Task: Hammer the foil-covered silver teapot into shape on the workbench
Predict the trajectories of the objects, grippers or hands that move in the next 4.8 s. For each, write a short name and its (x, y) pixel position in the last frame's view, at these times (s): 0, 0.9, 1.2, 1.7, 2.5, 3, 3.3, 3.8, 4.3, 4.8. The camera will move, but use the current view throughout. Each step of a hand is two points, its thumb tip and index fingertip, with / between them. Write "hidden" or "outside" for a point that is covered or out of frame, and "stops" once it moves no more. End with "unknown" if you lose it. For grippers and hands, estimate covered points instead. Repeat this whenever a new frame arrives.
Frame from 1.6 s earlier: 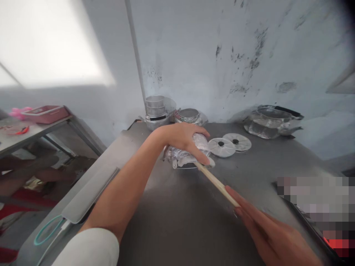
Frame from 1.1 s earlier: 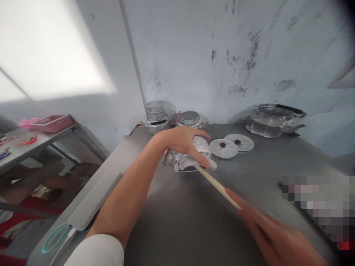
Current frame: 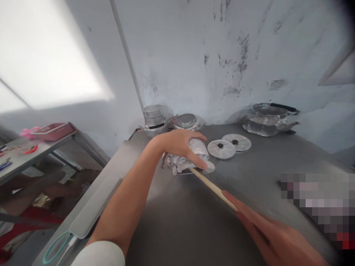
wooden-handled hammer: (218, 192) (218, 191) (219, 191) (218, 191) (216, 191) (215, 191) (214, 192) (219, 199) (221, 201) (217, 200)
left hand: (206, 168)/(209, 140) (206, 168)/(209, 140) (206, 168)/(209, 140) (206, 167)/(209, 140) (205, 167)/(208, 140) (199, 164)/(203, 138) (196, 167)/(201, 139) (200, 170)/(201, 138) (203, 171)/(202, 139) (203, 171)/(202, 139)
right hand: (243, 218)/(227, 194) (246, 216)/(228, 191) (246, 216)/(228, 193) (246, 216)/(229, 193) (244, 219)/(227, 194) (239, 220)/(225, 194) (236, 221)/(224, 202) (230, 214)/(232, 229) (235, 219)/(218, 197) (233, 223)/(219, 194)

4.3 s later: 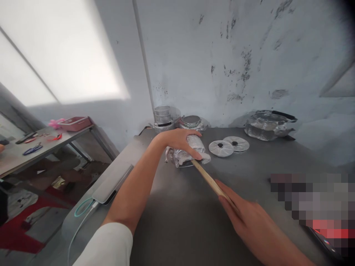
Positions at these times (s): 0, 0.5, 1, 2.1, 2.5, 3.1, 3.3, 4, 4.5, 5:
wooden-handled hammer: (214, 185) (211, 185) (211, 185) (216, 180) (218, 179) (215, 181) (216, 180) (222, 190) (222, 190) (218, 180)
right hand: (222, 197)/(212, 183) (221, 201)/(213, 181) (223, 200)/(217, 186) (226, 195)/(221, 186) (226, 193)/(221, 185) (227, 195)/(222, 189) (227, 193)/(222, 187) (248, 183)/(247, 185) (286, 174)/(277, 174) (236, 193)/(232, 191)

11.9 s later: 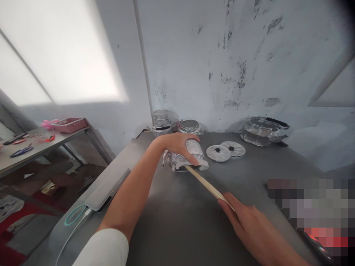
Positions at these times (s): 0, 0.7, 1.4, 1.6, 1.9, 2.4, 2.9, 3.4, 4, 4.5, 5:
left hand: (195, 163)/(201, 141) (195, 162)/(201, 140) (198, 161)/(201, 139) (198, 161)/(201, 140) (199, 161)/(201, 140) (202, 161)/(201, 139) (205, 159)/(199, 138) (205, 161)/(200, 139) (204, 159)/(200, 139) (203, 163)/(204, 141) (200, 165)/(206, 142)
right hand: (223, 202)/(223, 210) (217, 206)/(222, 224) (221, 206)/(218, 216) (221, 207)/(218, 216) (223, 208)/(222, 217) (225, 207)/(222, 213) (226, 208)/(224, 216) (227, 209)/(224, 214) (227, 209)/(225, 215) (221, 208)/(219, 218) (218, 204)/(220, 221)

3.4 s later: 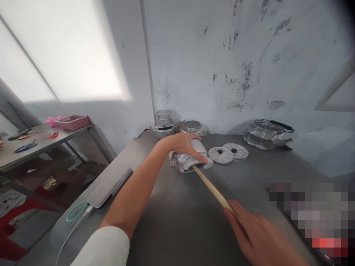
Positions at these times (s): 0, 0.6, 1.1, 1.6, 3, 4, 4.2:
wooden-handled hammer: (215, 193) (218, 191) (214, 193) (215, 193) (217, 190) (210, 187) (210, 187)
left hand: (208, 162)/(202, 140) (207, 161)/(202, 140) (206, 164)/(207, 142) (203, 167)/(209, 144) (202, 164)/(209, 138) (207, 165)/(206, 137) (208, 164)/(203, 134)
right hand: (229, 211)/(226, 217) (229, 212)/(227, 218) (223, 211)/(221, 220) (220, 206)/(222, 223) (227, 203)/(226, 213) (214, 197)/(210, 181) (214, 197)/(210, 181)

